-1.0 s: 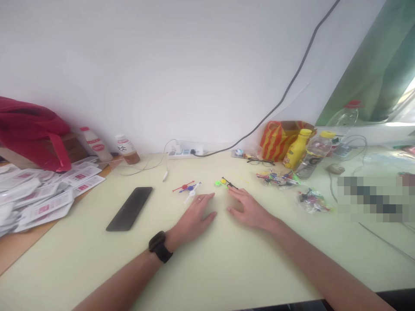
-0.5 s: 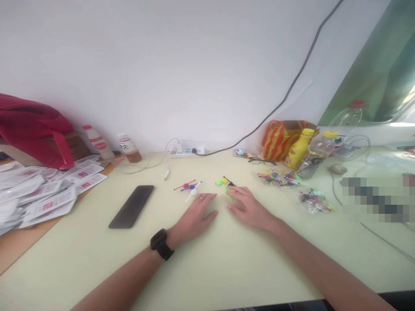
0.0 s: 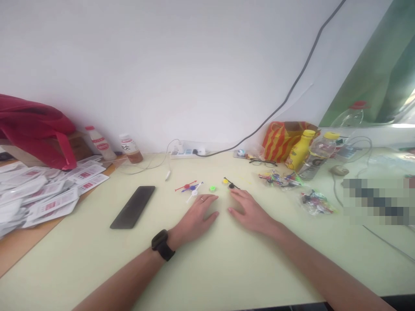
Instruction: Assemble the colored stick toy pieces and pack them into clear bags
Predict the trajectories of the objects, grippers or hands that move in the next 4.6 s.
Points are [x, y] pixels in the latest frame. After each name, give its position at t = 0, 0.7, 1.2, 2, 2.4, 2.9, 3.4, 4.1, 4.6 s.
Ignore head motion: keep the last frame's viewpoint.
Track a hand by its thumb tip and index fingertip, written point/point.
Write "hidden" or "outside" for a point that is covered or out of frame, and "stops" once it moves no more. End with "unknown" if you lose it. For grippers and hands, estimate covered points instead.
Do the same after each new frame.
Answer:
green round toy piece: [213, 188] [213, 188] [213, 188] [220, 205] [220, 210] [221, 211] [221, 212] [222, 214] [223, 208]
green toy stick: hidden hidden [225, 205] [220, 209] [220, 215] [219, 214] [223, 213] [224, 216] [226, 220]
left hand: [216, 213]/[220, 199] [218, 212]/[213, 187] [216, 209]/[217, 192] [222, 210]/[219, 206] [223, 217]/[227, 210] [220, 218]/[228, 211] [221, 218]/[228, 212] [226, 225]/[228, 217] [224, 217]/[223, 211]
right hand: [230, 210]/[227, 194] [227, 216]/[222, 196] [235, 205]/[233, 206] [230, 207]/[228, 208] [226, 212]/[224, 213] [229, 213]/[228, 217] [231, 208]/[229, 208] [230, 207]/[230, 208] [239, 203]/[232, 198]

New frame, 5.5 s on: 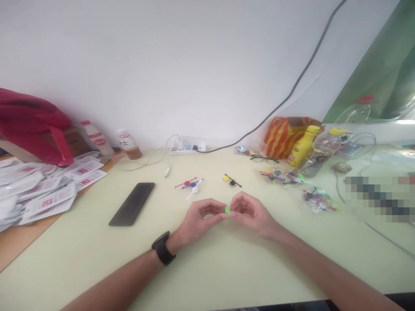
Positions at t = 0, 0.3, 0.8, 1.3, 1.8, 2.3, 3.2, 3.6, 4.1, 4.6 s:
green round toy piece: [228, 210] [228, 208] [225, 208] [227, 209] [227, 210] [226, 207] [217, 197] [215, 193] [212, 195] hidden
green toy stick: [228, 213] [228, 216] [227, 211] [229, 217] [228, 218] [228, 215] [218, 199] [217, 199] [209, 204] [209, 206]
left hand: [228, 218]/[227, 211] [227, 215]/[226, 209] [225, 212]/[225, 206] [226, 216]/[225, 210] [226, 215]/[225, 209] [224, 212]/[224, 206] [215, 197]/[216, 191] [212, 193]/[215, 191] [212, 194]/[212, 194] [215, 207]/[213, 205]
right hand: [231, 215]/[234, 211] [235, 208]/[235, 199] [239, 206]/[250, 228] [230, 214]/[234, 212] [237, 212]/[235, 190] [236, 204]/[246, 215] [241, 200]/[237, 192] [242, 196]/[240, 191] [246, 191]/[243, 183] [247, 190]/[244, 183]

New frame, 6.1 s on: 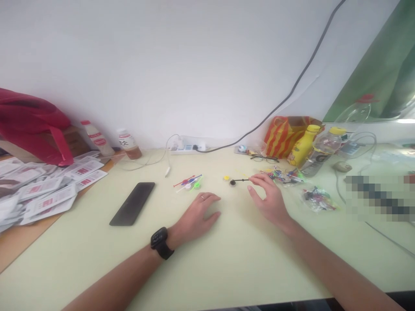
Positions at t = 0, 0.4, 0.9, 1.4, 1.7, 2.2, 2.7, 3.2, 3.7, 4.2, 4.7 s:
black round toy piece: [233, 182] [233, 182] [216, 209] [222, 208] [222, 207] [225, 209] [228, 211] [227, 206] stops
black toy stick: [240, 180] [238, 181] [229, 196] [219, 212] [220, 211] [223, 212] [229, 213] stops
left hand: [217, 214]/[223, 201] [217, 214]/[223, 200] [220, 214]/[222, 212] [228, 216]/[228, 207] [224, 213]/[227, 206] [224, 216]/[230, 212] [228, 215]/[228, 207] [226, 210]/[224, 206] stops
right hand: [250, 188]/[248, 182] [249, 189]/[247, 185] [243, 197]/[244, 199] [233, 208]/[232, 207] [235, 206]/[232, 206] [233, 206]/[231, 208] [240, 202]/[236, 191] [243, 204]/[250, 228] [232, 212]/[235, 209] [240, 207]/[239, 185] [235, 208]/[242, 214]

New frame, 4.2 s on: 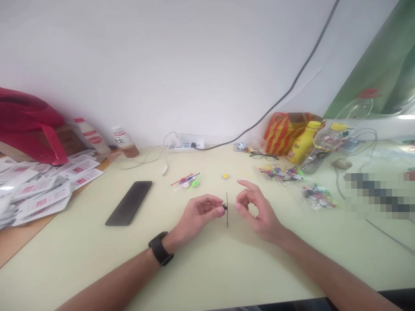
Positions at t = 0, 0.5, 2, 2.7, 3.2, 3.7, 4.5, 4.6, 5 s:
black round toy piece: [225, 206] [224, 206] [218, 199] [187, 172] [186, 177] [185, 181] stops
black toy stick: [227, 209] [226, 210] [220, 198] [184, 171] [178, 178] [185, 181] stops
left hand: [224, 211]/[224, 206] [224, 210]/[222, 205] [216, 200]/[217, 197] [171, 165]/[187, 172] [188, 178]/[186, 177] [196, 186]/[190, 171] [213, 208]/[216, 211] stops
right hand: [238, 206]/[237, 184] [233, 207]/[241, 213] [243, 196]/[240, 192] [244, 187]/[239, 181] [243, 189]/[239, 182] [243, 190]/[237, 183] [237, 194]/[231, 183] stops

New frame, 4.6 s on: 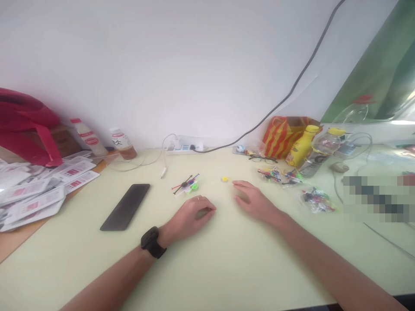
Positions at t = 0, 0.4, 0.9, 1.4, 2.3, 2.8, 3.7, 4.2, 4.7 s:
yellow round toy piece: [225, 180] [225, 180] [225, 180] [217, 211] [219, 211] [219, 216] [220, 208] stops
yellow toy stick: hidden hidden [238, 205] [220, 204] [223, 211] [222, 216] [224, 217] [223, 217] [224, 213]
left hand: [213, 212]/[217, 215] [215, 212]/[218, 214] [213, 210]/[216, 194] [217, 215]/[213, 216] [220, 216]/[223, 210] [219, 222]/[221, 216] [220, 212]/[219, 207] stops
right hand: [237, 197]/[230, 187] [237, 198]/[230, 187] [234, 212]/[227, 206] [232, 206]/[228, 208] [228, 211]/[229, 215] [227, 213]/[229, 217] [233, 207]/[229, 186] [231, 206]/[235, 208] [230, 206]/[227, 196]

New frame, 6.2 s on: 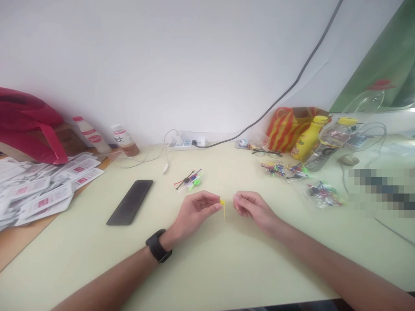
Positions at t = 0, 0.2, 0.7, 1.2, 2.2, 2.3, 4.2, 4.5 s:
yellow round toy piece: [222, 202] [224, 204] [224, 204] [225, 205] [210, 194] [210, 194] [218, 205] [218, 205]
yellow toy stick: [224, 210] [225, 209] [225, 209] [227, 215] [211, 196] [211, 196] [216, 206] [216, 206]
empty clear plastic bag: hidden hidden hidden hidden hidden hidden [271, 153] [247, 185]
left hand: [221, 207]/[220, 203] [222, 209]/[221, 204] [222, 209]/[221, 204] [223, 210]/[222, 205] [200, 198]/[214, 195] [204, 198]/[213, 195] [216, 160]/[217, 144] [234, 165]/[233, 164]
right hand: [234, 197]/[242, 214] [229, 206]/[233, 205] [232, 200]/[231, 184] [229, 207]/[233, 205] [237, 227]/[242, 229] [239, 222]/[237, 224] [279, 138]/[280, 134] [249, 173]/[240, 158]

